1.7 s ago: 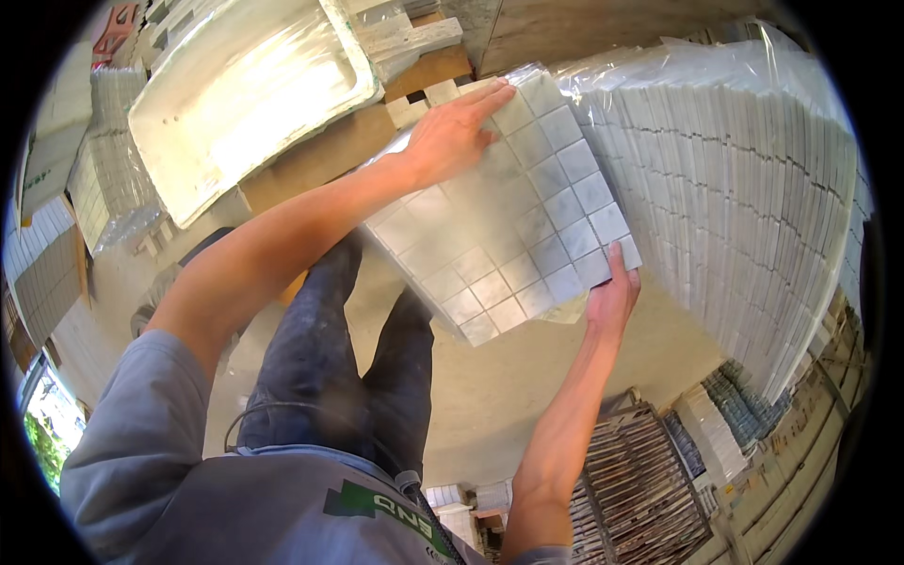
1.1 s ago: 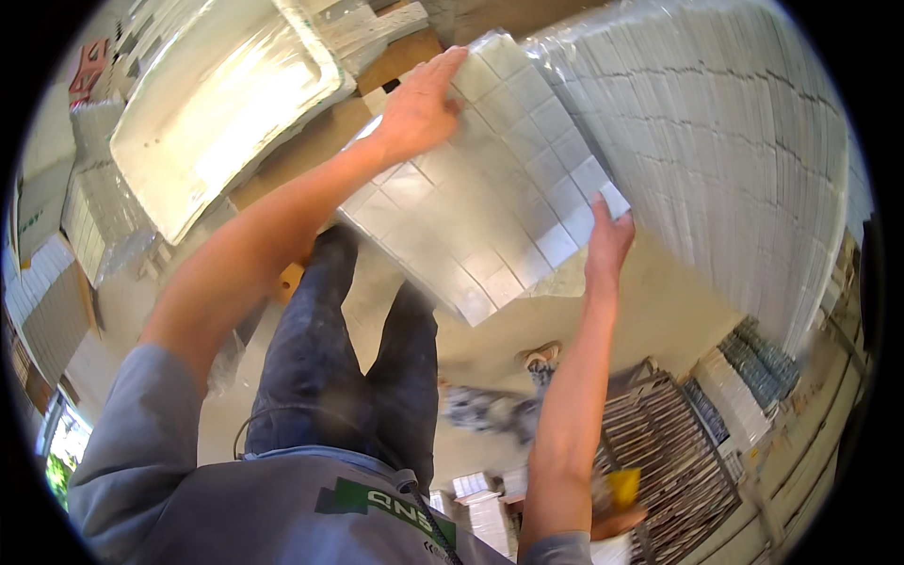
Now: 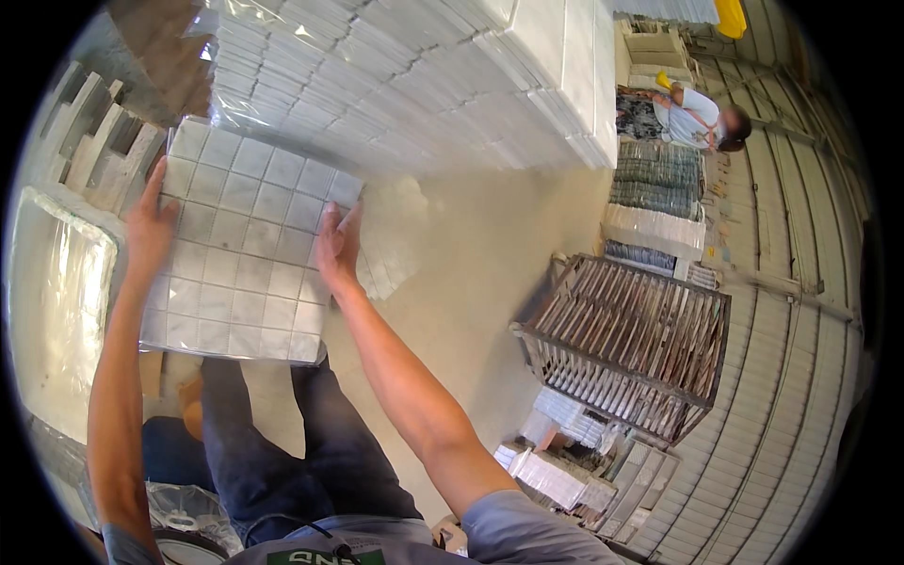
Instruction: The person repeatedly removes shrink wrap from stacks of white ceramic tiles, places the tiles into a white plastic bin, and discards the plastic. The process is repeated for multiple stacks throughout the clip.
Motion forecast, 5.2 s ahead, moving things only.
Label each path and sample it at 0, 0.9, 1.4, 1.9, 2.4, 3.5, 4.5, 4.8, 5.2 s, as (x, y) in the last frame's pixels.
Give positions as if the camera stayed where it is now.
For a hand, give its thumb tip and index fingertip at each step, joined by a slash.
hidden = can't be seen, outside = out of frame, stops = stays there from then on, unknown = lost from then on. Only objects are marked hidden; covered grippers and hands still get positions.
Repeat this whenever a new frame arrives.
white marble mosaic tile sheet: (249, 243) (246, 246) (229, 258) stops
clear plastic sheet: hidden hidden hidden hidden hidden (85, 302) (67, 455) (144, 561) outside
left hand: (167, 207)/(163, 157) (120, 335)/(110, 329) (170, 294)/(183, 263) (159, 301)/(173, 263) (167, 351)/(182, 340) (86, 308)/(80, 303) unknown
right hand: (333, 205)/(360, 194) (377, 233)/(376, 229) (361, 251)/(370, 247) (359, 252)/(365, 245) (385, 265)/(380, 261) (313, 401)/(314, 399) (224, 392)/(219, 379) (182, 485)/(120, 399) (224, 550)/(200, 540)

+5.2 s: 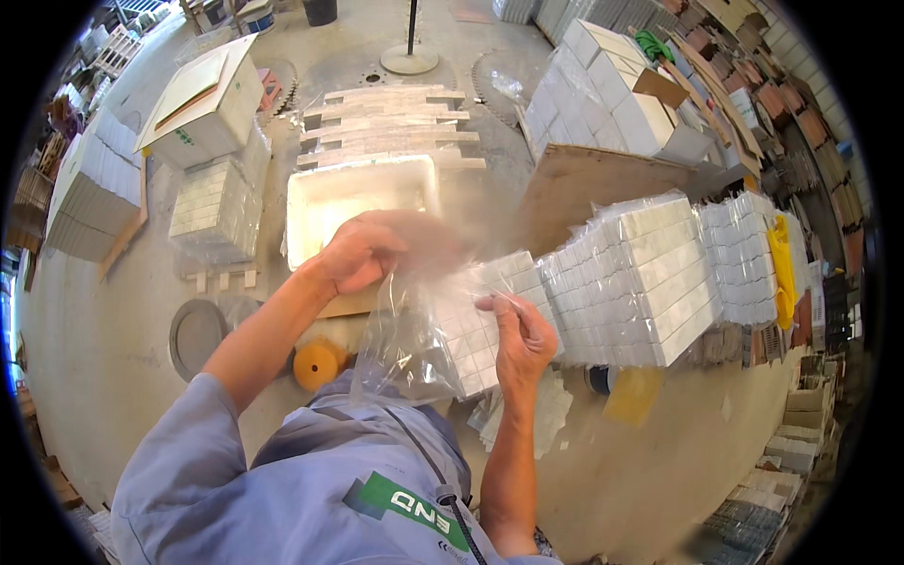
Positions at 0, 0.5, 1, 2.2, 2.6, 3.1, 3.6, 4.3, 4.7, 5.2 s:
clear plastic sheet: (417, 332) (432, 346) (432, 350) (396, 339) (423, 338) (473, 323) (486, 320) (487, 318) (485, 316) (505, 393)
left hand: (400, 243)/(435, 224) (440, 299)/(458, 216) (435, 301)/(436, 296) (359, 295)/(364, 295) (424, 278)/(425, 279) (505, 264)/(502, 265) (522, 256)/(518, 252) (519, 254)/(518, 250) (503, 226)/(513, 218) (506, 258)/(515, 271)
right hand: (497, 306)/(495, 297) (521, 314)/(508, 315) (497, 368)/(497, 359) (442, 390)/(434, 387) (463, 391)/(453, 386) (522, 376)/(520, 374) (541, 364)/(538, 369) (535, 360)/(537, 374) (529, 353)/(539, 367) (524, 352)/(534, 368)

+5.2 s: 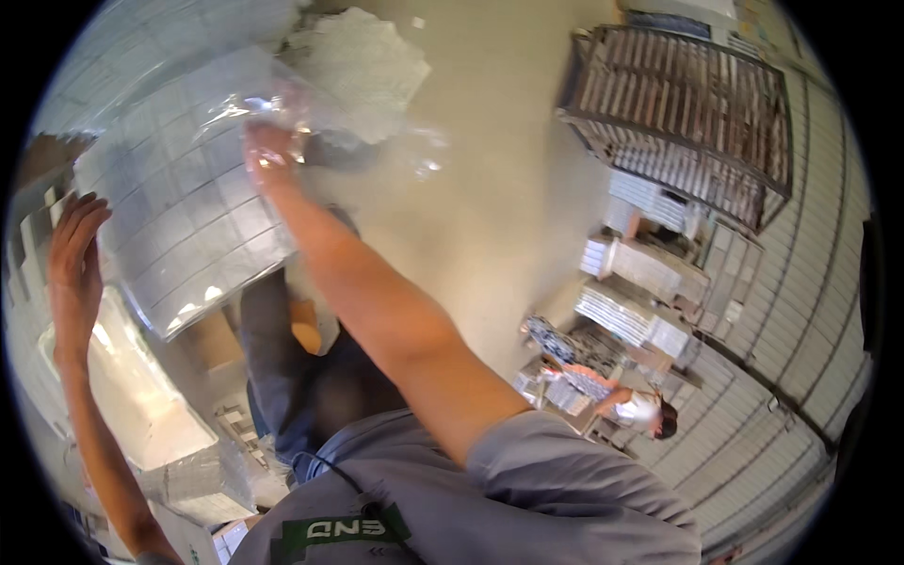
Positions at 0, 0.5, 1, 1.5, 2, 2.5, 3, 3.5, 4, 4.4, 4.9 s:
clear plastic sheet: (311, 141) (346, 91) (339, 73) (305, 111) (191, 212) (199, 205) (195, 195) (194, 193) (189, 196) (195, 184) (190, 190)
left hand: (82, 237)/(96, 210) (273, 155)/(228, 78) (414, 147)/(440, 105) (355, 126)/(363, 125) (151, 332)/(148, 311) (152, 313)/(153, 303) (157, 276)/(108, 251) (153, 300)/(138, 293) (171, 323)/(173, 324) (156, 261)/(134, 230) (169, 207)/(128, 184)
right hand: (244, 113)/(275, 89) (248, 111)/(273, 89) (258, 117)/(255, 98) (228, 136)/(248, 110) (250, 109)/(269, 91) (255, 99)/(283, 81) (268, 86)/(283, 73) (276, 80)/(283, 74) (268, 76)/(273, 74) stops

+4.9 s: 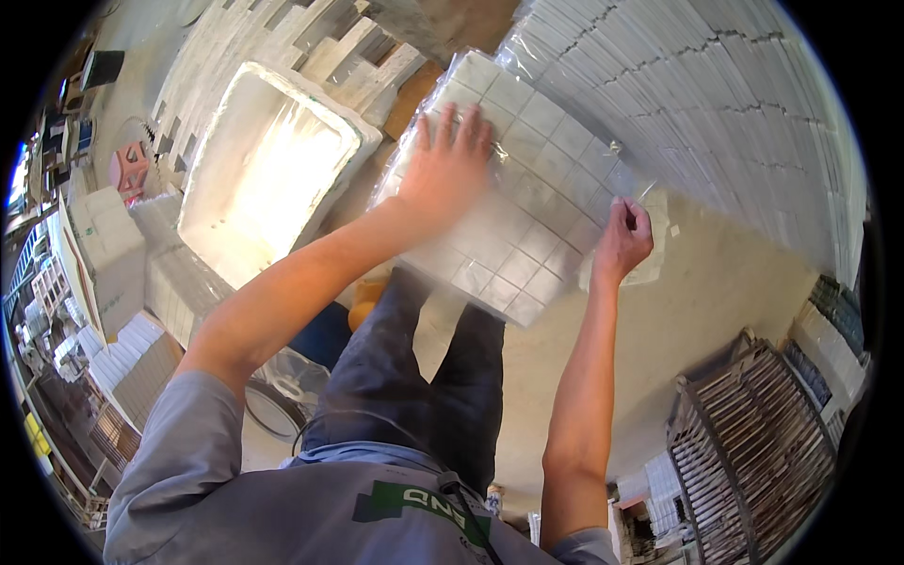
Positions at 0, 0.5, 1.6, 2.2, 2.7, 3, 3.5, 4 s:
white marble mosaic tile sheet: (650, 247) (650, 247) (650, 247) (650, 247) (650, 247) (650, 247) (650, 247) (611, 228)
left hand: (483, 177)/(486, 123) (480, 131)/(497, 88) (474, 81)/(464, 66) (451, 52)/(452, 37) (466, 76)/(471, 46) (476, 200)/(490, 172) (452, 194)/(468, 161) (394, 178)/(407, 141)
right hand: (620, 199)/(621, 199) (623, 195)/(623, 194) (623, 196)/(621, 195) (621, 195)/(620, 194) (623, 198)/(625, 200) (622, 198)/(628, 201) (600, 249)/(597, 250) (644, 262)/(642, 266)

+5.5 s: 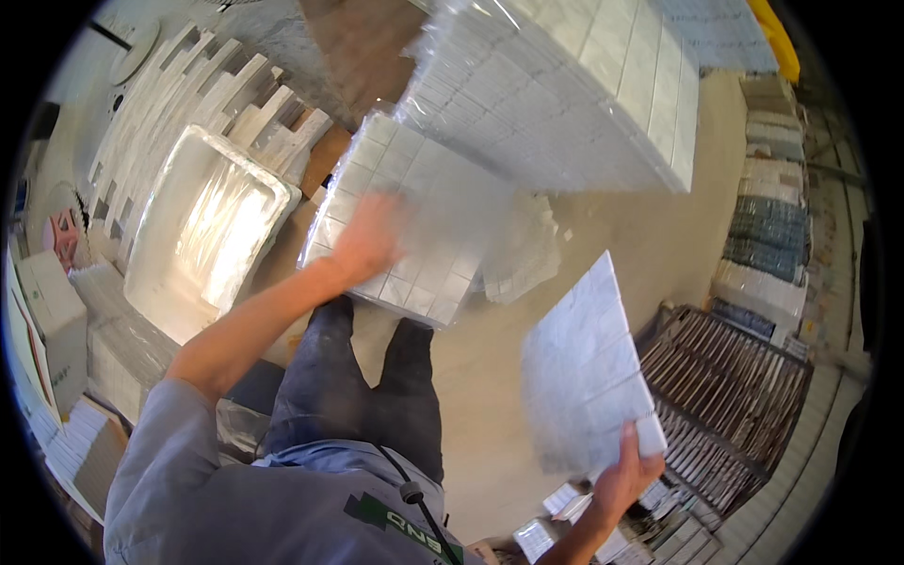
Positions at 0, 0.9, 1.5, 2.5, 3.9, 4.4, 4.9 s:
white marble mosaic tile sheet: (586, 374) (386, 222) (388, 211) (407, 219) stops
left hand: (407, 254)/(417, 210) (345, 275)/(348, 273) (340, 255)/(342, 257) (336, 267)/(317, 241) (223, 238)/(224, 238) (230, 233)/(231, 231) (233, 243)/(235, 239)
right hand: (630, 428)/(633, 420) (519, 215)/(521, 209) (497, 199)/(504, 201) (475, 255)/(487, 254) (474, 375)/(474, 373) (469, 354)/(474, 358) (453, 342)/(457, 343)

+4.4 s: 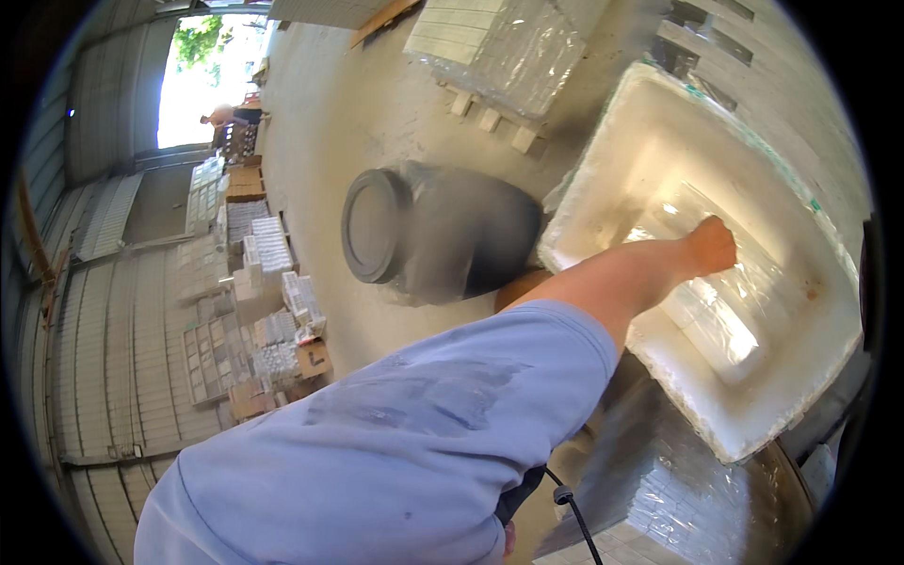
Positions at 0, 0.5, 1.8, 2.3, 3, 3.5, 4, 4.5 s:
clear plastic sheet: (706, 275) (704, 277) (721, 311) outside outside outside outside (501, 483)
left hand: (713, 258)/(714, 257) (703, 279)/(707, 278) (726, 293)/(698, 265) outside outside outside outside (544, 469)/(542, 458)
right hand: (509, 524)/(506, 518) (525, 516)/(524, 511) (612, 506)/(623, 490) outside outside outside outside (487, 507)/(485, 499)

